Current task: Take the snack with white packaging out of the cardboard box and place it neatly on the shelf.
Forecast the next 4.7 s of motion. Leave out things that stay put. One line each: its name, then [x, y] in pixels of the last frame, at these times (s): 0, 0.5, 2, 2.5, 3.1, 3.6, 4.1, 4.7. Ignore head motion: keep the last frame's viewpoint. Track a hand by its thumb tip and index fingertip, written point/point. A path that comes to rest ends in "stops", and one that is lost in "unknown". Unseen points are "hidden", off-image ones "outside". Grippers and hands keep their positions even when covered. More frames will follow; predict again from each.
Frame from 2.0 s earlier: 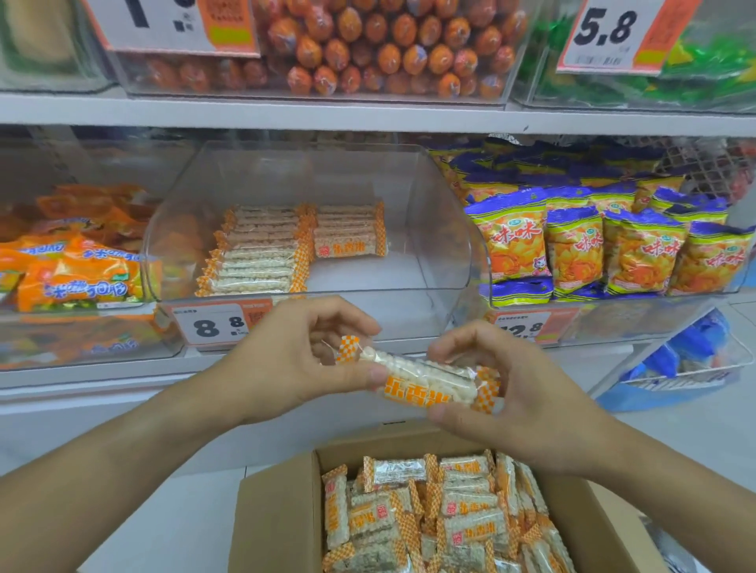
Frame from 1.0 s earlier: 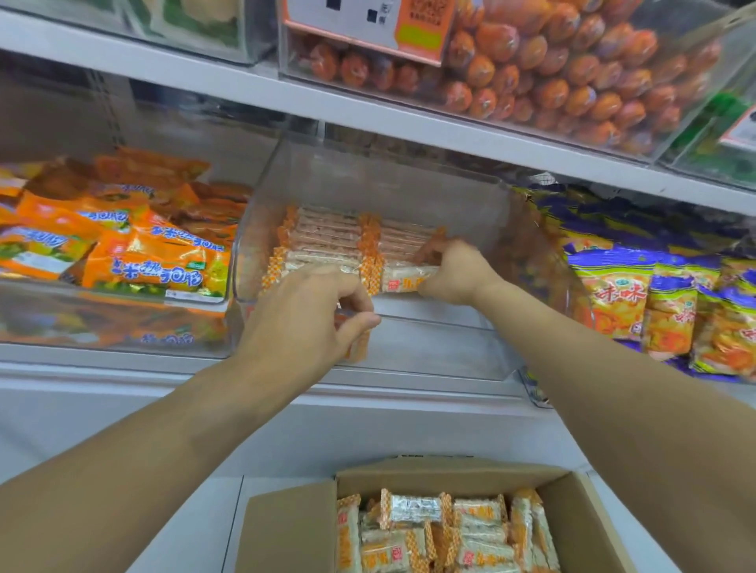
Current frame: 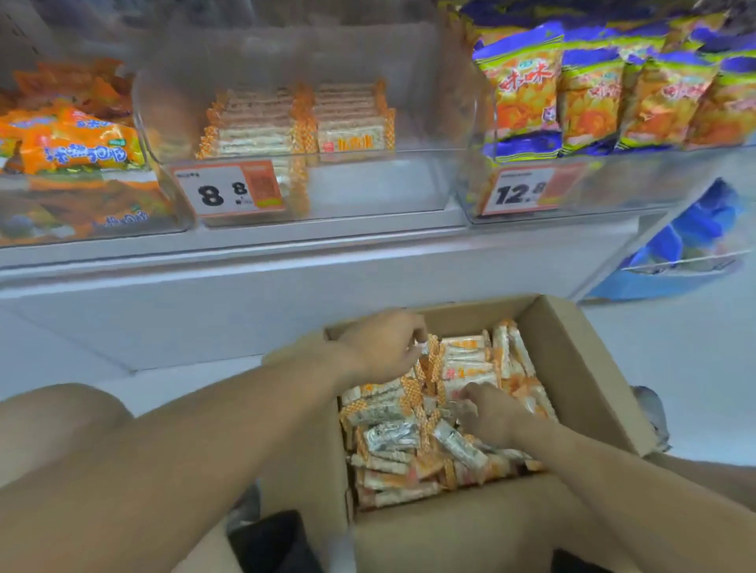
white-and-orange snack bar: hidden [384, 399] [434, 258] [428, 250] [410, 290] [427, 274] [418, 268] [367, 123]
white-and-orange snack bar: [465, 388] [471, 397] [511, 236] [507, 221] [498, 242] [444, 284] [416, 280] [365, 136]
left hand: [420, 343]/[421, 340] [382, 429]/[397, 406] [434, 277]/[440, 245] [420, 229]/[410, 230] [427, 276]/[407, 251] [461, 260]/[469, 250] [416, 295]/[413, 247] [287, 185]/[268, 131]
right hand: [460, 419]/[460, 394] [504, 421]/[480, 377] [539, 246]/[526, 233] [532, 228]/[531, 212] [526, 218]/[516, 217] [476, 260]/[474, 257] [422, 299]/[415, 258] [387, 147]/[384, 117]

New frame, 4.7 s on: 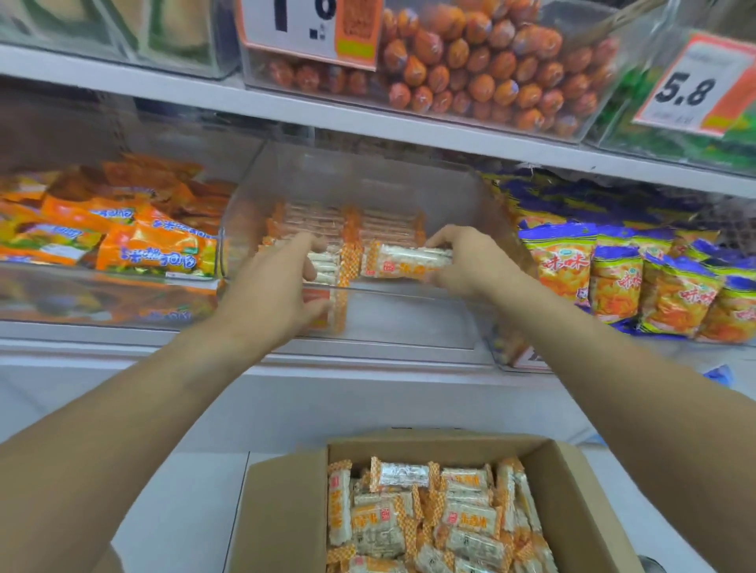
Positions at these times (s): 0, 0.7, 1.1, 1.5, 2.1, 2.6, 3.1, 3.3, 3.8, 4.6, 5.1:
white-and-orange snack bar: [410, 253] [384, 265] [390, 275] [390, 275] [390, 275] [390, 275] [390, 275] [390, 275] [390, 275] hidden hidden
white-and-orange snack bar: [408, 266] [381, 278] [386, 287] [386, 287] [386, 287] [386, 287] [386, 287] [386, 287] [386, 287] hidden hidden
white-and-orange snack bar: [374, 515] [374, 515] [374, 515] [379, 518] [384, 521] [405, 445] [423, 389] [438, 377] [471, 382] [432, 257] [393, 277]
white-and-orange snack bar: [469, 519] [469, 519] [469, 519] [469, 519] [457, 523] [473, 449] [505, 391] [487, 394] [491, 390] [423, 276] [393, 289]
left hand: [332, 302]/[325, 253] [326, 298]/[332, 278] [445, 404]/[450, 396] [389, 525]/[392, 487] [406, 536]/[393, 513] [424, 433]/[432, 443] [428, 394]/[427, 364] [462, 412]/[448, 372] [482, 370]/[474, 368] [407, 285]/[384, 237] [344, 293]/[345, 286]
right hand: [425, 277]/[425, 249] [404, 269]/[409, 246] [467, 423]/[469, 424] [491, 563]/[484, 532] [460, 537]/[468, 506] [481, 477]/[487, 439] [498, 430]/[515, 408] [474, 427]/[498, 404] [483, 427]/[503, 394] [444, 298]/[443, 253] [410, 294]/[402, 269]

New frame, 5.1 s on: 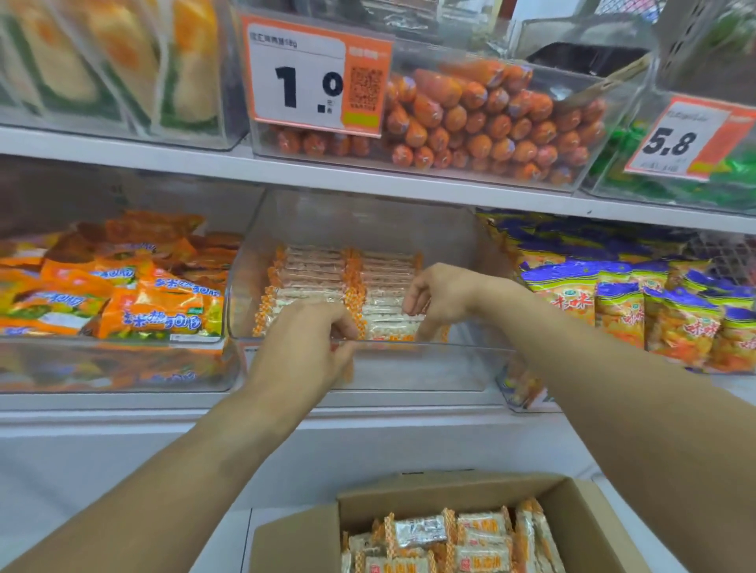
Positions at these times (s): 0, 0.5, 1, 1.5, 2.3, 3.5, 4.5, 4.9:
white-and-orange snack bar: [399, 324] [394, 335] [402, 343] stops
white-and-orange snack bar: [399, 336] [395, 352] [401, 356] stops
white-and-orange snack bar: outside outside outside outside outside [481, 467] [500, 486] [495, 442]
white-and-orange snack bar: outside outside outside outside outside [522, 449] [518, 510] [500, 466]
left hand: [353, 347]/[355, 340] [358, 343]/[354, 341] [375, 334]/[369, 328] outside outside [499, 513]/[491, 466] [522, 540]/[498, 511] [479, 486]/[472, 426]
right hand: [417, 341]/[407, 315] [421, 336]/[410, 327] [441, 311]/[447, 312] outside outside [514, 516]/[532, 490] [534, 497]/[527, 474] [494, 490]/[481, 423]

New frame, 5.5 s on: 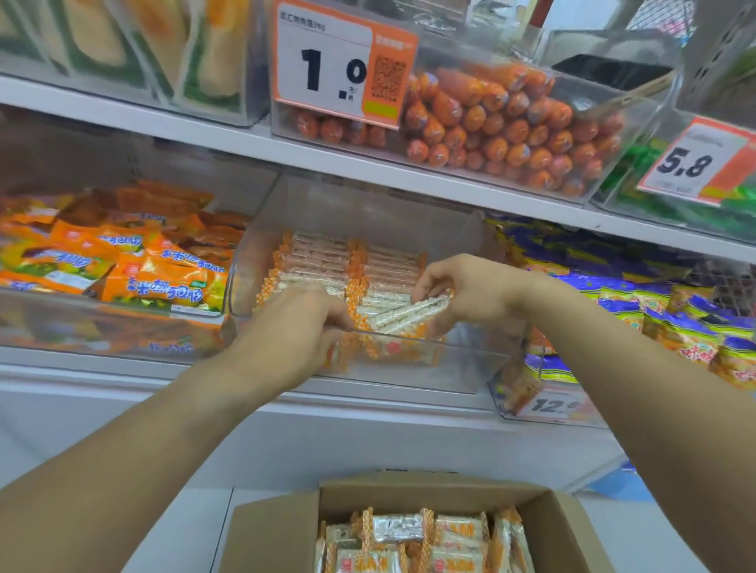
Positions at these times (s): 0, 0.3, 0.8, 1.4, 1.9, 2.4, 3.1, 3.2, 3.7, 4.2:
white-and-orange snack bar: [405, 311] [400, 317] [398, 346] [393, 350] stops
white-and-orange snack bar: [410, 321] [405, 327] [398, 358] [396, 368] stops
left hand: [340, 334]/[355, 330] [338, 329]/[354, 325] [335, 326]/[354, 325] [334, 326]/[350, 329] [331, 327]/[349, 330] [333, 329]/[351, 331] [332, 327]/[350, 329] [332, 327]/[351, 330] [332, 323]/[351, 327] [418, 371]/[429, 373]
right hand: [425, 334]/[414, 303] [403, 330]/[402, 317] [405, 334]/[400, 329] [401, 349]/[411, 336] [385, 330]/[415, 299] [397, 284]/[410, 286] [384, 275]/[402, 262] [392, 270]/[424, 254] [390, 271]/[414, 246] [473, 403]/[479, 420]

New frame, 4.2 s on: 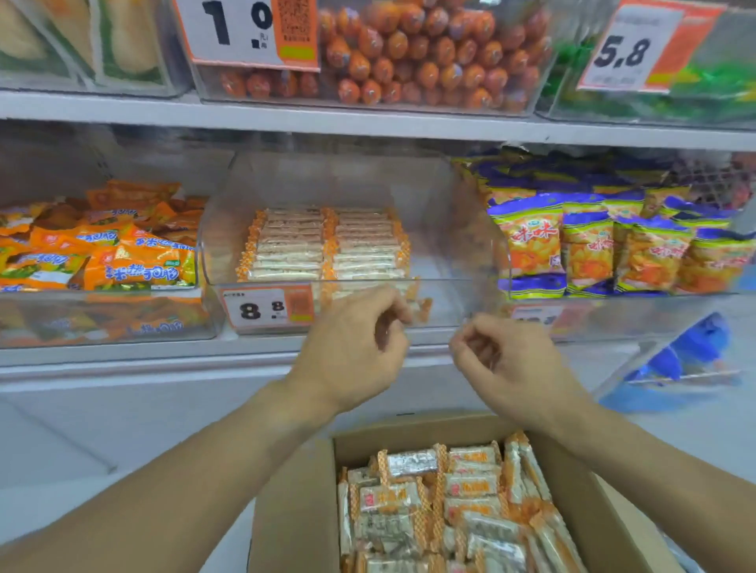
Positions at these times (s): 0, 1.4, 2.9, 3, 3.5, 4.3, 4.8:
stacked white-and-orange snack bars: hidden hidden [437, 350] [434, 335] [415, 213] [423, 246] [423, 246]
left hand: [396, 321]/[406, 321] [446, 510]/[419, 503] [404, 349]/[415, 313] [404, 322]/[412, 287] [378, 294]/[374, 295] [368, 279]/[368, 276] [422, 493]/[422, 483]
right hand: [455, 344]/[460, 358] [484, 501]/[501, 505] [470, 368]/[456, 333] [460, 355]/[454, 325] [418, 222]/[426, 196] [433, 239]/[428, 232] [459, 515]/[454, 497]

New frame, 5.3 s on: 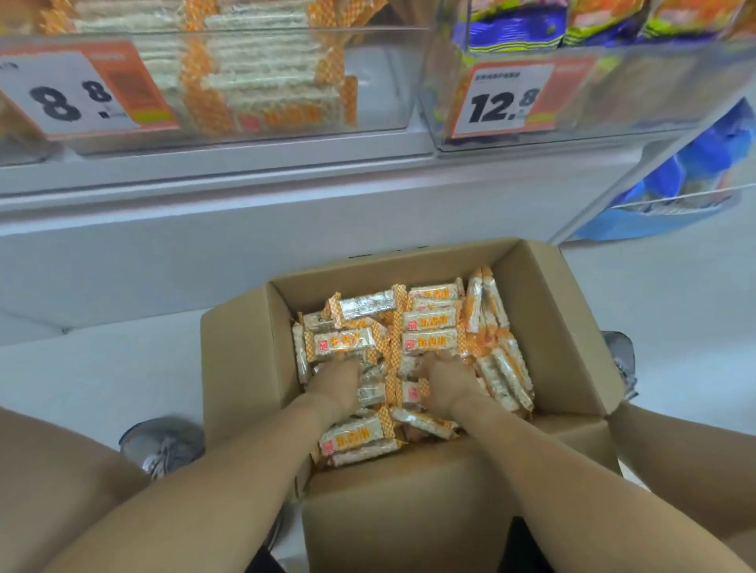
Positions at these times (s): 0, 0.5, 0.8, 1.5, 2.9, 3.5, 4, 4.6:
white-and-orange snack bar: [360, 393] [364, 378] [377, 279] [324, 173] [313, 224] [331, 221] outside [387, 64]
white-and-orange snack bar: [423, 392] [444, 381] [452, 266] [414, 143] [336, 235] [337, 239] outside [381, 82]
left hand: [346, 394]/[356, 381] [371, 384]/[362, 371] [399, 255]/[400, 283] [358, 146]/[361, 157] [340, 250]/[371, 227] [298, 232]/[316, 183] [247, 24]/outside [251, 25]/[258, 16]
right hand: [423, 396]/[424, 362] [407, 356]/[420, 339] [430, 222]/[450, 223] [439, 205]/[442, 151] [372, 190]/[403, 164] [345, 225]/[362, 187] outside [358, 15]/outside

